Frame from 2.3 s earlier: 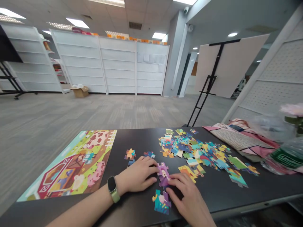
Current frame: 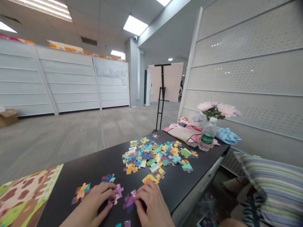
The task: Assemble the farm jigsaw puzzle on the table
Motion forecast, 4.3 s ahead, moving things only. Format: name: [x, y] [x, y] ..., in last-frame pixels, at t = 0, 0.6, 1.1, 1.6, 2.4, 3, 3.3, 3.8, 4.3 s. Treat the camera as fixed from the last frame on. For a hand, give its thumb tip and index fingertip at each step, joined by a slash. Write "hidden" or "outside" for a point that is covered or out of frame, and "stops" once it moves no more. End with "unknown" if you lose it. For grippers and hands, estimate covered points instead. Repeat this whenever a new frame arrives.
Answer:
orange and brown puzzle piece: [81, 192] [81, 192] [81, 192] [81, 190] [101, 181] [100, 183] [98, 185] [83, 226] [83, 226]
blue and orange puzzle piece: hidden hidden hidden hidden [105, 167] [101, 171] [99, 173] [98, 175] [98, 195]
teal and blue puzzle piece: [68, 211] [68, 211] [68, 211] [68, 211] [68, 211] [68, 211] [68, 211] [68, 211] [55, 212]
right hand: [139, 200]/[134, 203] [133, 207]/[132, 198] [170, 152]/[168, 150] unknown

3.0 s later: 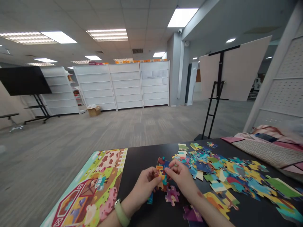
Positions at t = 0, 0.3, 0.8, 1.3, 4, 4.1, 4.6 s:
orange and brown puzzle piece: [162, 182] [162, 183] [158, 220] stops
blue and orange puzzle piece: [160, 169] [160, 171] [157, 172] [157, 192] [158, 203] stops
teal and blue puzzle piece: [150, 199] [150, 199] [150, 199] [136, 187] hidden hidden [130, 181]
dark blue and maroon puzzle piece: hidden hidden hidden hidden [213, 169] [215, 168] [182, 171]
left hand: [164, 176]/[159, 178] [165, 176]/[160, 179] [162, 171]/[159, 179] [141, 192]/[145, 186] [149, 176]/[153, 177] [151, 180]/[156, 182] [157, 181]/[158, 176]
right hand: [164, 167]/[170, 169] [163, 168]/[169, 170] [160, 171]/[168, 174] [163, 188]/[159, 177] [212, 173]/[210, 172] [212, 174]/[210, 168] [181, 177]/[180, 170]

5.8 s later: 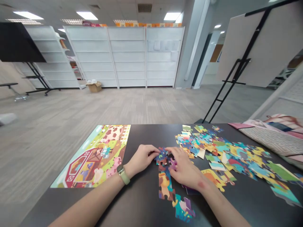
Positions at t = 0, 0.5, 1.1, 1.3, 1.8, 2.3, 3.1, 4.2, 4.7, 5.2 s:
dark blue and maroon puzzle piece: [161, 159] [160, 162] [161, 162] [161, 159] [157, 158] [151, 159] [151, 160] [152, 160] [154, 162] [152, 160]
left hand: [158, 153]/[162, 154] [157, 156]/[161, 158] [159, 162]/[162, 158] [160, 158]/[160, 157] [156, 154]/[156, 156] [155, 163]/[157, 157] [155, 165]/[157, 158] [154, 161]/[157, 155] [154, 164]/[155, 157] [152, 159]/[155, 154]
right hand: [173, 166]/[164, 151] [169, 168]/[163, 157] [169, 168]/[164, 159] [169, 167]/[165, 156] [168, 167]/[166, 168] [168, 168]/[167, 168] [169, 167]/[167, 168] [176, 159]/[169, 158] unknown

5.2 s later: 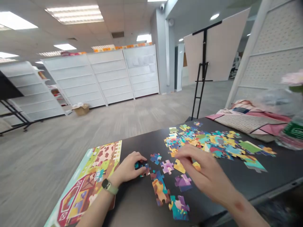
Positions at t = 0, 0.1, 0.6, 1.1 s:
left hand: [146, 168]/[148, 162] [144, 166]/[147, 161] [148, 169]/[150, 165] [151, 173]/[153, 171]

